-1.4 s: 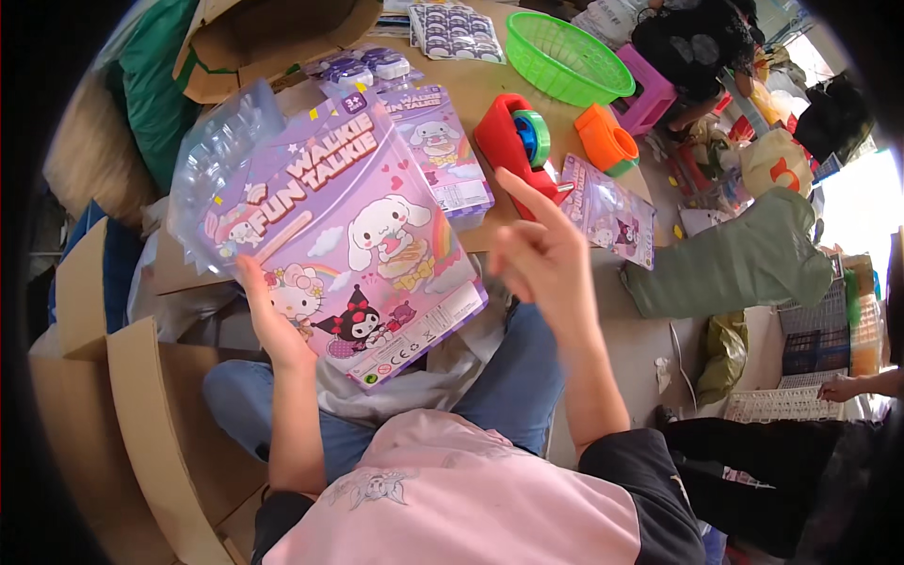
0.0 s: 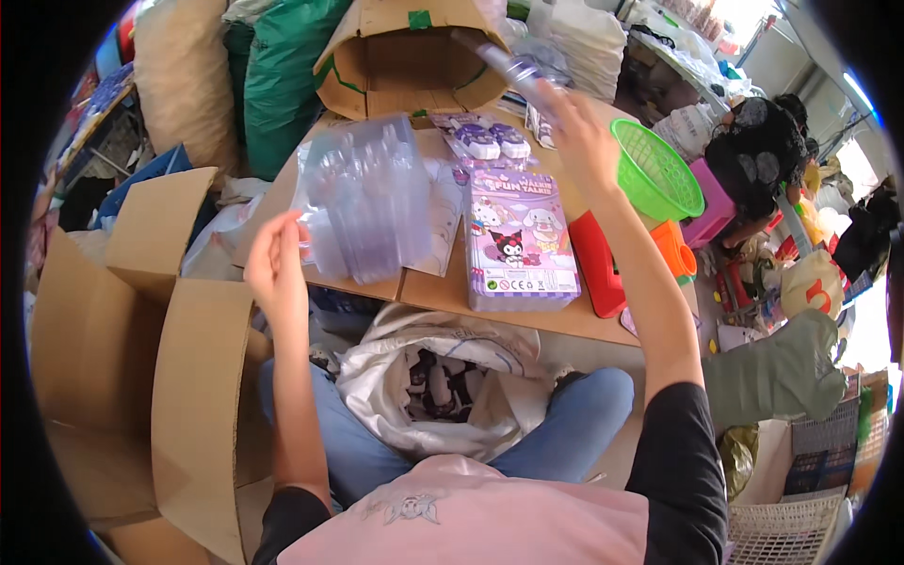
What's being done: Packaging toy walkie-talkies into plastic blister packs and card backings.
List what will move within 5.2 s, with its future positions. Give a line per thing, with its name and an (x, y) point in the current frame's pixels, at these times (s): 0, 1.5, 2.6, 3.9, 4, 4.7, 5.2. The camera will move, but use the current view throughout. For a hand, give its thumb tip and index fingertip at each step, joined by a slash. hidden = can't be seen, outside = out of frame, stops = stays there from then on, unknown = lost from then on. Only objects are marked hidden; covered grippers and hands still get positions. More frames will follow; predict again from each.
packaged walkie-talkie set with pink card: (517, 75) hidden hidden hidden hidden (495, 134) (495, 134)
clear plastic blister tray: (360, 184) (365, 386) (444, 379) (409, 397) (415, 401) (421, 394) (422, 401)
white and purple toy walkie-talkie: hidden hidden (430, 401) (381, 427) (393, 422) stops
white and purple toy walkie-talkie: hidden hidden hidden (518, 397) (460, 400) (456, 415) (452, 426)
left hand: (289, 226)/(296, 214) (325, 439)/(314, 391) (410, 401)/(402, 365) (373, 423)/(372, 387) (384, 415)/(381, 381) (391, 421)/(382, 373) (378, 422)/(379, 374)
right hand: (556, 121)/(542, 91) (426, 388)/(443, 361) (443, 417)/(465, 368) (503, 428)/(525, 395) (484, 447)/(483, 421) (519, 244)/(572, 207) (550, 246)/(583, 212)

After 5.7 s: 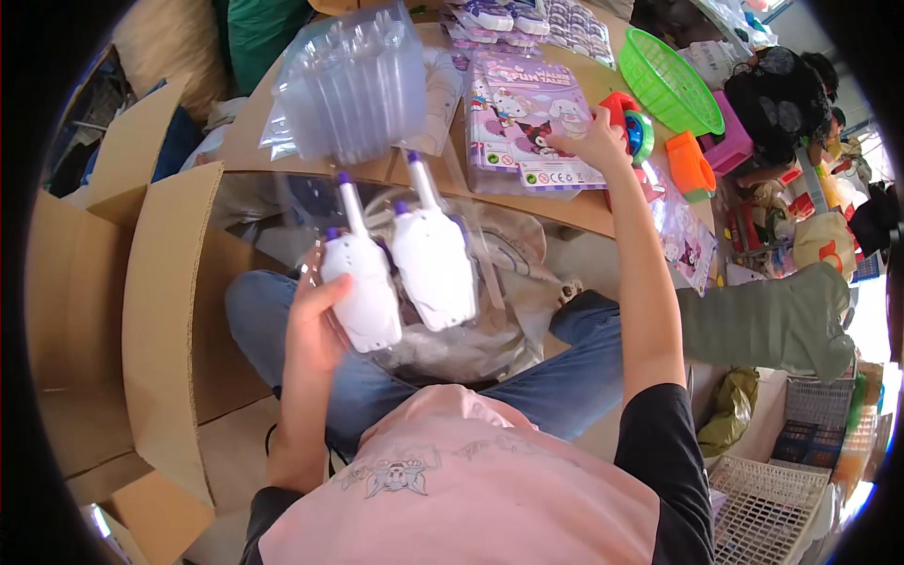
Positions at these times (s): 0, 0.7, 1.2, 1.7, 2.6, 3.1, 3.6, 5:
clear plastic blister tray: (388, 254) (401, 273) (436, 310) (421, 295) (395, 267) (384, 282) (374, 285) hidden
white and purple toy walkie-talkie: (362, 287) (374, 290) (381, 321) (372, 291) (359, 236) (365, 246) (364, 252) hidden
white and purple toy walkie-talkie: (434, 263) (443, 288) (444, 359) (417, 340) (369, 303) (362, 319) (358, 322) hidden
pink cartoon backing card: (537, 124) (533, 165) (630, 122) (549, 174) (548, 239) (512, 285) (499, 289) (480, 304)
left hand: (345, 277)/(341, 237) (367, 273)/(366, 238) (374, 304)/(399, 268) unknown
right hand: (550, 142)/(602, 109) (583, 207)/(599, 187) (656, 178)/(665, 156) (589, 216)/(595, 188) (641, 272)/(631, 246) (593, 308)/(582, 280) (578, 321)/(564, 286) (547, 320)/(553, 294)

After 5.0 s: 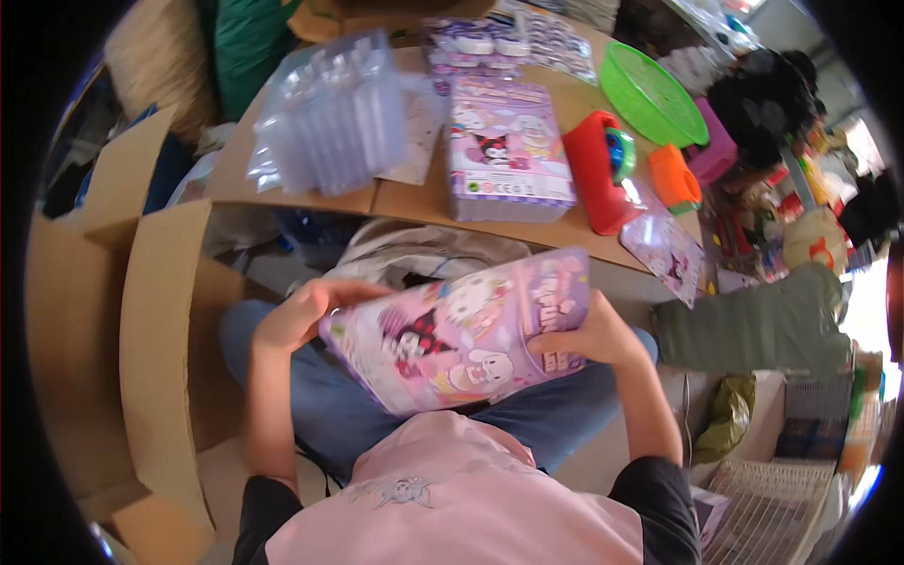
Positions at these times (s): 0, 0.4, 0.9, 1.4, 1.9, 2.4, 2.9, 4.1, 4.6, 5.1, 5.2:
pink cartoon backing card: (459, 336) (449, 279) (423, 249) (437, 228) (433, 221) (416, 242) (405, 252) (406, 215) outside hidden hidden
clear plastic blister tray: hidden hidden hidden hidden hidden hidden hidden (320, 91) (330, 102) (272, 122) (301, 180)
left hand: (333, 294)/(393, 289) (395, 260)/(416, 268) (354, 226)/(392, 223) (368, 212)/(424, 205) (375, 230)/(424, 220) (304, 216)/(340, 202) (296, 234)/(332, 218) (260, 226)/(304, 193) (283, 120)/(272, 113) (215, 115)/(203, 100) (227, 178)/(232, 135)
right hand: (530, 347)/(535, 319) (660, 182)/(652, 187) (650, 204)/(639, 206) (545, 287)/(552, 234) (424, 309)/(454, 296) (649, 190)/(649, 193) (637, 222)/(633, 227) (520, 327)/(511, 237) (523, 26)/(500, 3) (438, 227)/(428, 215) (448, 332)/(436, 329)

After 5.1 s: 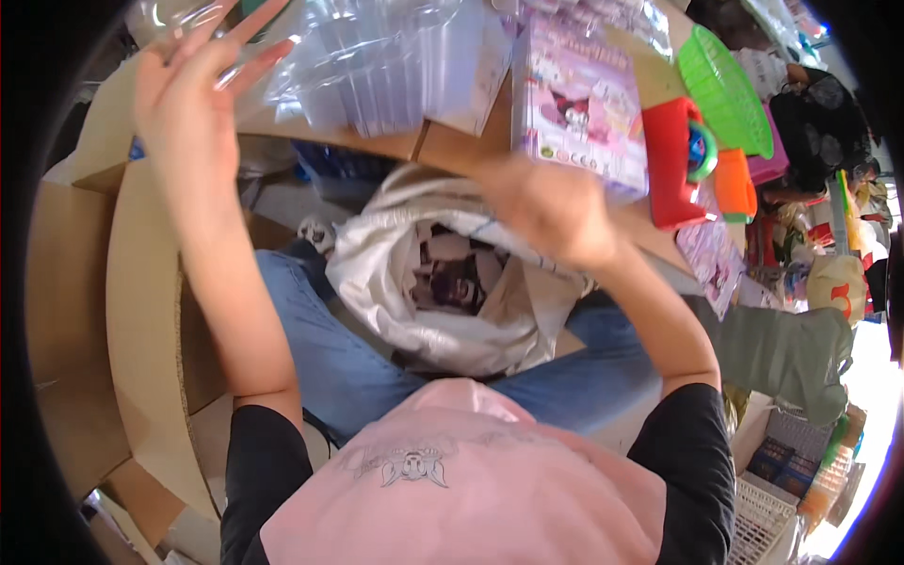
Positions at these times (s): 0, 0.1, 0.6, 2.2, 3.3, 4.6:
clear plastic blister tray: (297, 49) (331, 129) (326, 231) (374, 288) (430, 298) (468, 319)
white and purple toy walkie-talkie: hidden hidden hidden (352, 330) (392, 332) (401, 350)
white and purple toy walkie-talkie: hidden hidden hidden hidden (468, 339) (472, 380)
pink cartoon backing card: (582, 106) (582, 106) (582, 106) (582, 106) (582, 106) (615, 103)
left hand: (213, 43)/(199, 24) (226, 127)/(237, 68) (273, 272)/(270, 221) (333, 364)/(356, 298) (393, 323)/(387, 284) (398, 356)/(407, 286)
right hand: (498, 203)/(490, 189) (477, 307)/(465, 301) (440, 298)/(446, 271) (472, 269)/(478, 255) (483, 401)/(464, 341) (658, 187)/(659, 149)

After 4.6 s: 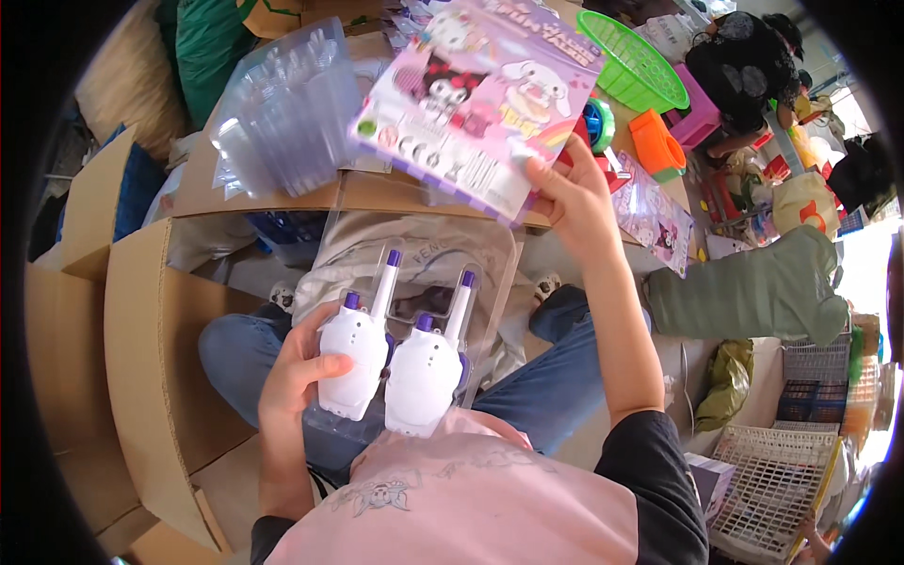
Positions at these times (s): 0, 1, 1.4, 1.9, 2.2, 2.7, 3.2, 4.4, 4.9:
clear plastic blister tray: (410, 325) (369, 372) (325, 296) (296, 314) (299, 323) (293, 331) hidden hidden hidden
white and purple toy walkie-talkie: (352, 360) (336, 368) (308, 259) (291, 274) hidden hidden hidden hidden hidden
white and purple toy walkie-talkie: (422, 379) (392, 407) (322, 325) (306, 344) hidden hidden hidden hidden hidden
pink cartoon backing card: (480, 99) (458, 268) (462, 248) (434, 270) (430, 286) (425, 294) (427, 302) (370, 248) (378, 218)
left hand: (346, 363)/(350, 306) (337, 365)/(356, 310) (254, 299)/(283, 242) (294, 295)/(288, 240) (329, 294)/(303, 241) (317, 300)/(306, 249) (328, 296)/(324, 254) (291, 231)/(334, 220) (293, 223)/(347, 200)
right hand: (542, 156)/(542, 125) (558, 231)/(543, 201) (568, 260)/(551, 230) (528, 308)/(516, 292) (543, 280)/(519, 256) (517, 303)/(506, 274) (517, 306)/(511, 280) (627, 168)/(626, 173) (548, 263)/(538, 220)

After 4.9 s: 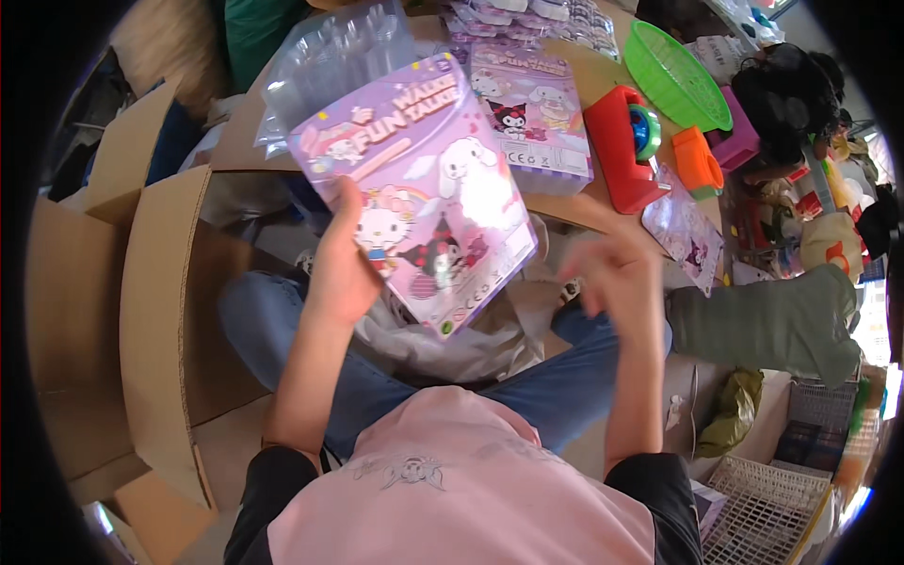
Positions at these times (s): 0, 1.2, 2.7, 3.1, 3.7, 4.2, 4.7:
pink cartoon backing card: (420, 191) (427, 207) (402, 198) outside outside hidden hidden
clear plastic blister tray: hidden hidden (343, 56) (343, 56) (333, 52) (303, 88) (288, 73)
left hand: (337, 181)/(392, 168) (300, 176)/(341, 164) (277, 200)/(318, 175) (242, 92)/(259, 69) (277, 58)/(263, 38) (271, 70)/(258, 31) (228, 77)/(278, 45)
right hand: (582, 253)/(576, 210) (654, 171)/(654, 175) (536, 292)/(522, 243) (605, 48)/(642, 1) (520, 6)/outside (435, 293)/(434, 299) (449, 243)/(435, 248)

